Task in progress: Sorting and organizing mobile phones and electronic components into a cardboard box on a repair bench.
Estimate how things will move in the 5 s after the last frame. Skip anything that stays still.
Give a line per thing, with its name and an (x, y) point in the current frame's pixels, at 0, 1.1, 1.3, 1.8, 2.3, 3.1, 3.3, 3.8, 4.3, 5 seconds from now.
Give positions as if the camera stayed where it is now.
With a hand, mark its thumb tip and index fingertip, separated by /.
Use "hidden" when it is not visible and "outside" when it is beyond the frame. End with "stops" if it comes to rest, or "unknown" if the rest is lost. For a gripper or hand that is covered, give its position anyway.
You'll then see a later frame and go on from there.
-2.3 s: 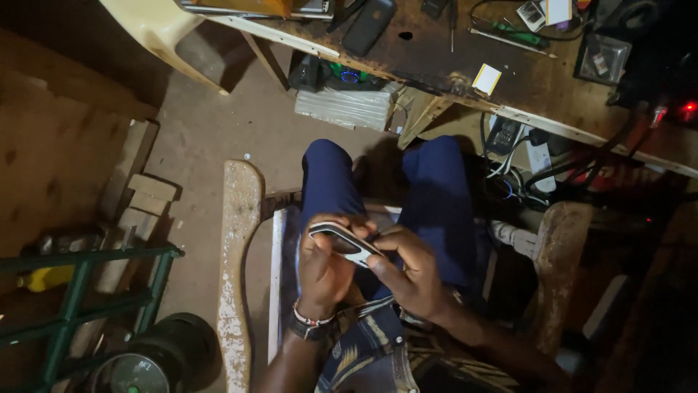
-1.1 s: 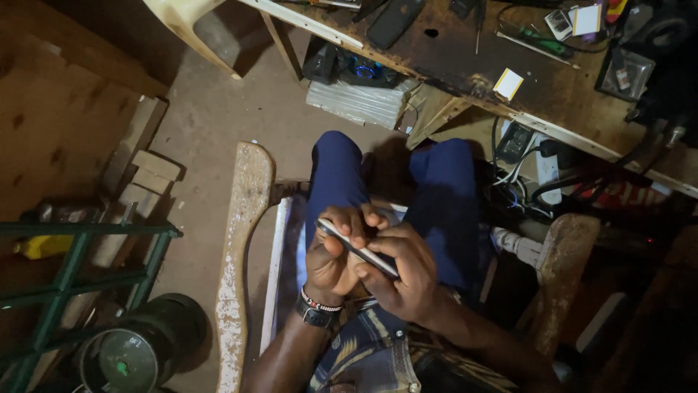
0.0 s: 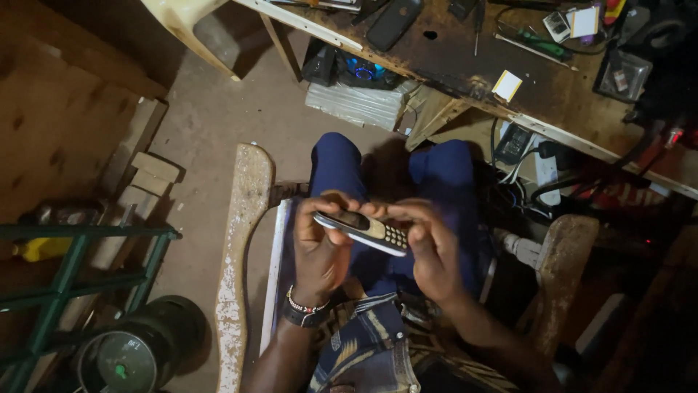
white keypad phone: (362, 231) (370, 227) (373, 230) (338, 238) (297, 218) (319, 197) (322, 201) (363, 189) (405, 177) (354, 152)
left hand: (337, 229)/(332, 209) (346, 232)/(359, 207) (353, 234)/(366, 213) (317, 247)/(324, 198) (260, 203)/(288, 176) (301, 210)/(332, 178) (309, 214)/(336, 187) (359, 186)/(376, 175) (398, 168)/(422, 163) (345, 144)/(363, 138)
right hand: (415, 227)/(392, 208) (374, 235)/(378, 212) (373, 240)/(374, 210) (356, 210)/(350, 210) (327, 227)/(313, 220) (340, 223)/(329, 186) (339, 226)/(326, 194) (374, 216)/(376, 181) (397, 209)/(399, 188) (371, 171)/(367, 166)

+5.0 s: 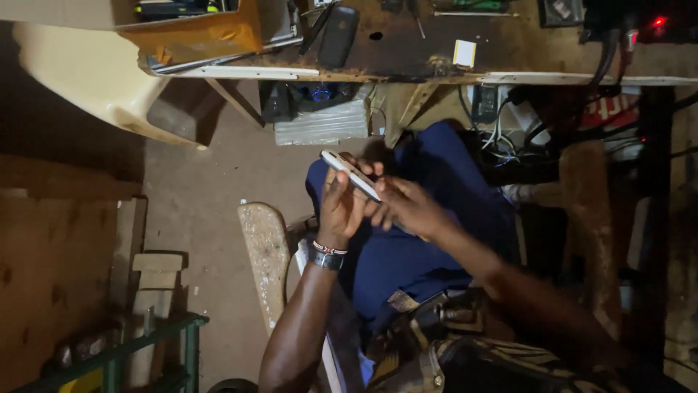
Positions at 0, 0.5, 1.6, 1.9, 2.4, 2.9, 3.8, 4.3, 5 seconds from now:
white keypad phone: (351, 176) (344, 180) (325, 161) (321, 168) (331, 160) (335, 169) (338, 172) (342, 174) (338, 180)
black phone back cover: (338, 36) (338, 36) (338, 36) (349, 46) (357, 136) (336, 167) (340, 172) (344, 173) (340, 180)
left hand: (342, 172)/(354, 160) (341, 166)/(347, 162) (331, 158)/(324, 148) (325, 159)/(321, 150) (314, 158)/(333, 138) (343, 171)/(339, 135) (346, 178)/(349, 141) (347, 180)/(356, 141) (349, 173)/(355, 156)
right hand: (375, 187)/(368, 183) (369, 191)/(368, 189) (348, 100)/(346, 73) (344, 85)/(354, 63) (384, 163)/(387, 161) (355, 187)/(359, 211) (359, 191)/(360, 197) (359, 193)/(360, 200) (356, 199)/(357, 204)

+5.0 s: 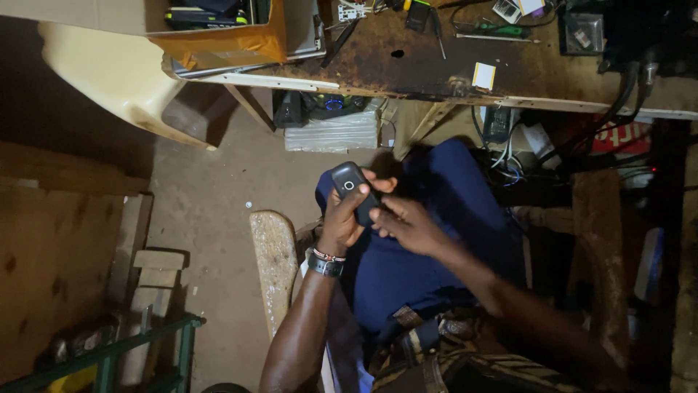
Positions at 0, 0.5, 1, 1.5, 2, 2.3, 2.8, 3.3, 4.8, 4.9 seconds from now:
white keypad phone: (356, 193) (357, 196) (344, 198) (334, 189) (301, 170) (284, 181) (312, 190) (313, 189) (213, 98) (206, 94)
black phone back cover: (356, 192) (357, 195) (344, 197) (333, 188) (299, 168) (280, 177) (307, 184) (300, 180) hidden hidden
left hand: (368, 187)/(374, 171) (345, 177)/(369, 172) (343, 182)/(348, 176) (332, 168)/(341, 166) (307, 154)/(315, 155) (278, 167)/(293, 156) (309, 172)/(323, 163) (302, 174)/(323, 165) (178, 90)/(214, 55) (171, 86)/(201, 47)
right hand: (372, 213)/(371, 218) (374, 212)/(370, 213) (359, 226)/(373, 216) (384, 146)/(386, 144) (386, 62)/(397, 70) (390, 60)/(403, 73) (394, 65)/(407, 70) (404, 80)/(423, 90) (224, 56)/(222, 54) (228, 52)/(228, 51)

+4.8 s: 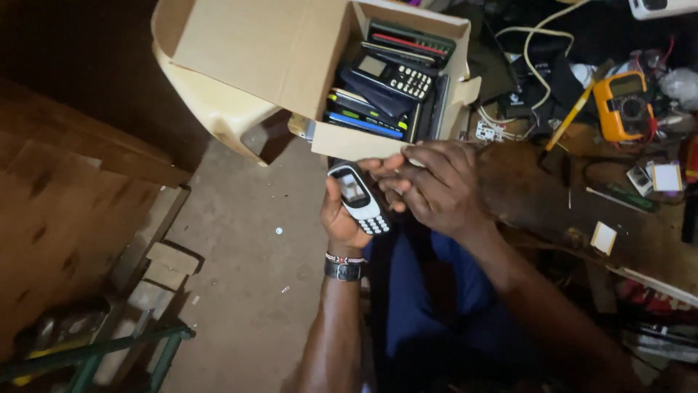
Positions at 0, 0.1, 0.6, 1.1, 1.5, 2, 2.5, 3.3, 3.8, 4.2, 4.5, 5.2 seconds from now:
white keypad phone: (359, 199) (358, 198) (366, 199) (365, 199) (371, 200) (372, 198) (372, 200) (372, 198) (371, 197) (373, 198) (375, 199) (381, 197)
black keypad phone: (393, 75) (393, 75) (390, 76) (394, 73) (410, 51) (398, 66) (402, 48) (395, 61) (396, 66) (390, 62) stops
dark blue keypad phone: (376, 96) (376, 96) (376, 96) (376, 96) (376, 96) (376, 96) (376, 96) (376, 96) (376, 96) (384, 94) (390, 95) (388, 75)
left hand: (326, 177)/(378, 160) (325, 177)/(374, 154) (322, 186)/(373, 145) (324, 183)/(382, 148) (339, 184)/(387, 155) (332, 185)/(383, 150) (329, 184)/(381, 148) (331, 181)/(381, 149) (331, 181)/(381, 148) (331, 182)/(382, 148) (329, 188)/(382, 148) (372, 188)/(379, 149)
right hand: (401, 177)/(397, 171) (404, 172)/(401, 168) (417, 74)/(421, 82) (401, 89)/(409, 61) (412, 65)/(426, 53) (405, 81)/(412, 60) (413, 64)/(421, 61) (410, 70)/(415, 53) (406, 77)/(412, 70) (393, 92)/(407, 92) (393, 92)/(405, 88) (392, 91)/(409, 86)

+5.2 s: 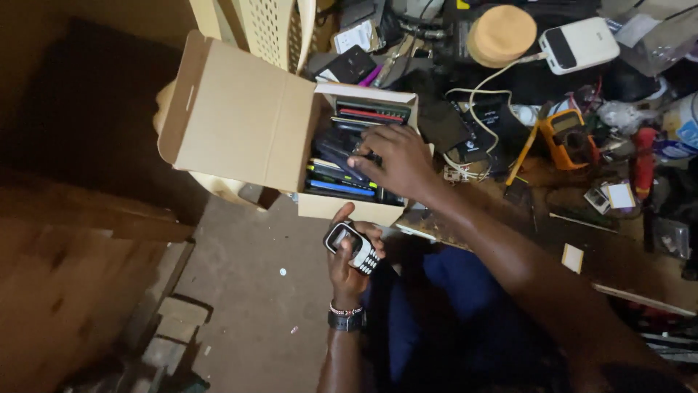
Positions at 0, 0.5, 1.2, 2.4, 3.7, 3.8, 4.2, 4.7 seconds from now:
white keypad phone: (353, 248) (333, 235) outside outside outside outside outside outside
cardboard box of phones: (356, 151) (362, 158) (380, 279) outside outside stops
dark blue keypad phone: (342, 154) outside stops
left hand: (344, 242)/(348, 205) (349, 240)/(350, 207) outside/(331, 353) outside outside outside outside outside
right hand: (352, 160)/(366, 153) (373, 100)/(369, 82) (420, 219)/(427, 208) outside outside outside outside outside

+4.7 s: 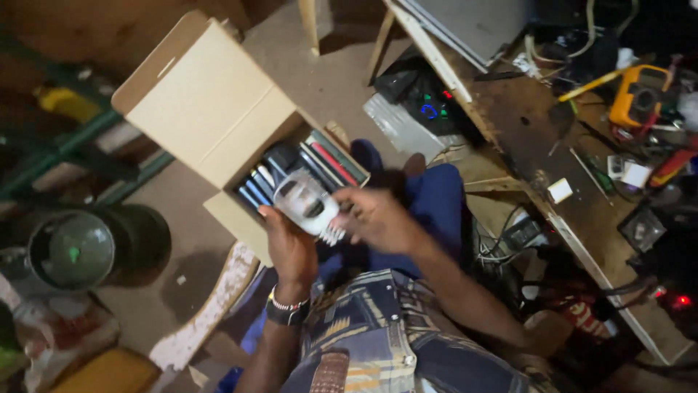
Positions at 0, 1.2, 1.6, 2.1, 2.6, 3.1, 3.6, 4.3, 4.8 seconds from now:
white keypad phone: (311, 207) hidden (446, 0) stops
black keypad phone: (286, 159) (286, 159) (286, 159) (279, 168) (269, 197) (230, 228) (232, 226) (237, 217) (253, 220)
dark blue keypad phone: (271, 187) (271, 187) (271, 187) (271, 187) (274, 184) (278, 182) (295, 175) (279, 195) (289, 199)
left hand: (280, 208)/(283, 193) (230, 219)/(233, 210) (239, 219)/(237, 208) (245, 218)/(239, 207) (260, 215)/(259, 200) (213, 222)/(235, 210) (212, 219)/(242, 204) (268, 212)/(251, 201) (233, 215)/(262, 196)
right hand: (332, 220)/(329, 204) (318, 192)/(310, 184) (290, 206)/(297, 186) (300, 207)/(293, 177) (307, 204)/(298, 178) (289, 199)/(295, 178) (314, 166)/(309, 156) (307, 199)/(301, 171) (300, 199)/(294, 181)

